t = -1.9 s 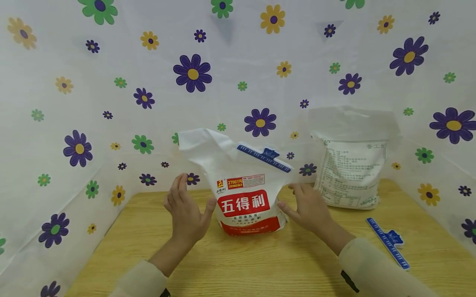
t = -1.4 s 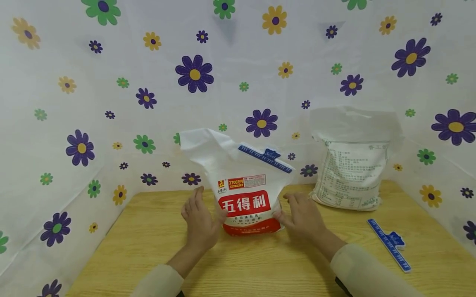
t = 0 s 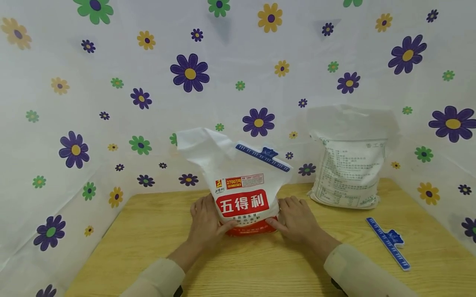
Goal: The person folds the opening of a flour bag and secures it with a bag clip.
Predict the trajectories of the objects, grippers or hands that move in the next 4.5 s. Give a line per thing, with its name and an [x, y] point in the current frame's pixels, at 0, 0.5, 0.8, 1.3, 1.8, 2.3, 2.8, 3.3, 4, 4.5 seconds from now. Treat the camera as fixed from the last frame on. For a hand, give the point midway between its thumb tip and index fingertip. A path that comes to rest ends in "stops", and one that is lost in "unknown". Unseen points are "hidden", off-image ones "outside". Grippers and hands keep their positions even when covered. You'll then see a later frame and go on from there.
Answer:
white flour bag with red label: [241, 187] [244, 184] [246, 182] [248, 179] [249, 177] [252, 173] [254, 170] [255, 168] [256, 165] [256, 164]
left hand: [222, 203] [226, 200] [227, 196] [227, 194] [228, 194] [228, 192] [230, 190] [231, 188] stops
right hand: [262, 205] [267, 203] [268, 203] [269, 201] [271, 198] [272, 196] [275, 194] stops

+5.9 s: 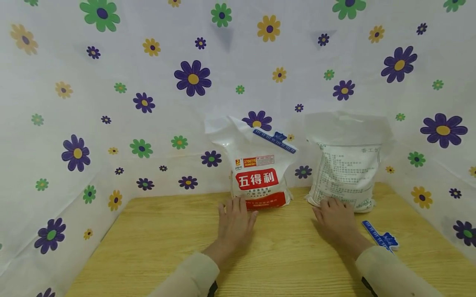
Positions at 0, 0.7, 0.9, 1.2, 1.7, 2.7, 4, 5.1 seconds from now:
white flour bag with green print: [347, 164] [347, 164] [347, 164] [347, 163] [347, 165] [347, 168] [344, 174] [340, 181]
left hand: [243, 201] [254, 201] [256, 201] [258, 201] [260, 201] [267, 201] [275, 201] [287, 204]
right hand: [307, 206] [319, 185] [323, 176] [325, 176] [324, 176] [327, 181] [327, 190] [325, 199]

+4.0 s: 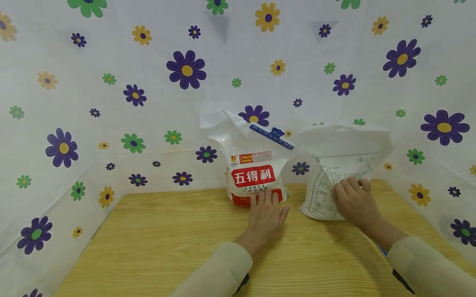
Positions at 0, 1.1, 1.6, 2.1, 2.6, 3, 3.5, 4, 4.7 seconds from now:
white flour bag with green print: [342, 172] [338, 180] stops
left hand: [272, 198] [284, 201] [287, 204] [286, 213] stops
right hand: [325, 188] [323, 197] [322, 201] [328, 198] [354, 188] [354, 188] [354, 188] [352, 194] [349, 200]

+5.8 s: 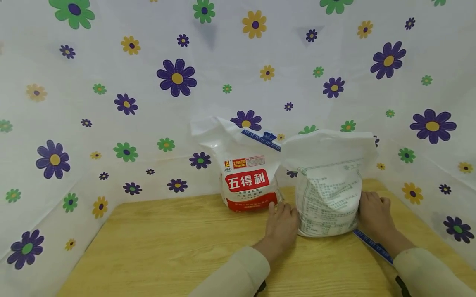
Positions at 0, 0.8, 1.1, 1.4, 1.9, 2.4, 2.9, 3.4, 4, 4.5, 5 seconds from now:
white flour bag with green print: [329, 183] [318, 186] [315, 187] [310, 188] [304, 190] [296, 193] [287, 195] [274, 197] [257, 200] [251, 200] [251, 200]
left hand: [282, 213] [272, 217] [269, 217] [264, 218] [257, 217] [251, 219] [242, 219] [231, 219] [215, 225] [210, 226] [211, 226]
right hand: [343, 200] [335, 203] [332, 203] [328, 205] [321, 210] [314, 210] [306, 212] [295, 215] [279, 218] [273, 218] [275, 217]

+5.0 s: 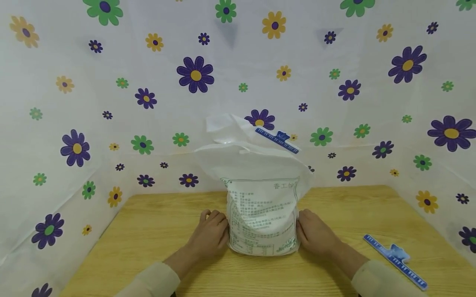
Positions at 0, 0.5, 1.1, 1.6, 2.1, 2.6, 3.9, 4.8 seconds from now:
left hand: [221, 222] [221, 221] [213, 213] [200, 185] [192, 153] [239, 137] [251, 160] [250, 159]
right hand: [284, 217] [283, 216] [289, 218] [295, 187] [295, 167] [291, 167] [288, 184] [331, 190]

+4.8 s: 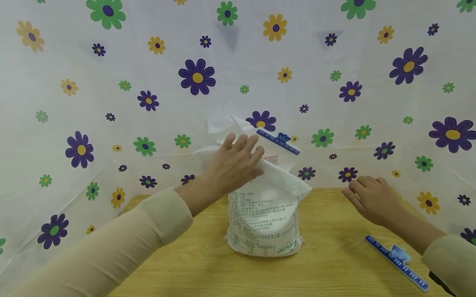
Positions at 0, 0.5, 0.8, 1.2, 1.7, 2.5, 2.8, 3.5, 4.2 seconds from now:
blue bag clip: [397, 261] [397, 261] [397, 261] [394, 261] [391, 258] [354, 216] [337, 190] [300, 152] [280, 169]
right hand: [332, 191] [357, 206] [364, 220] [370, 240] [364, 235] [339, 200] [328, 178] [297, 137] [276, 152]

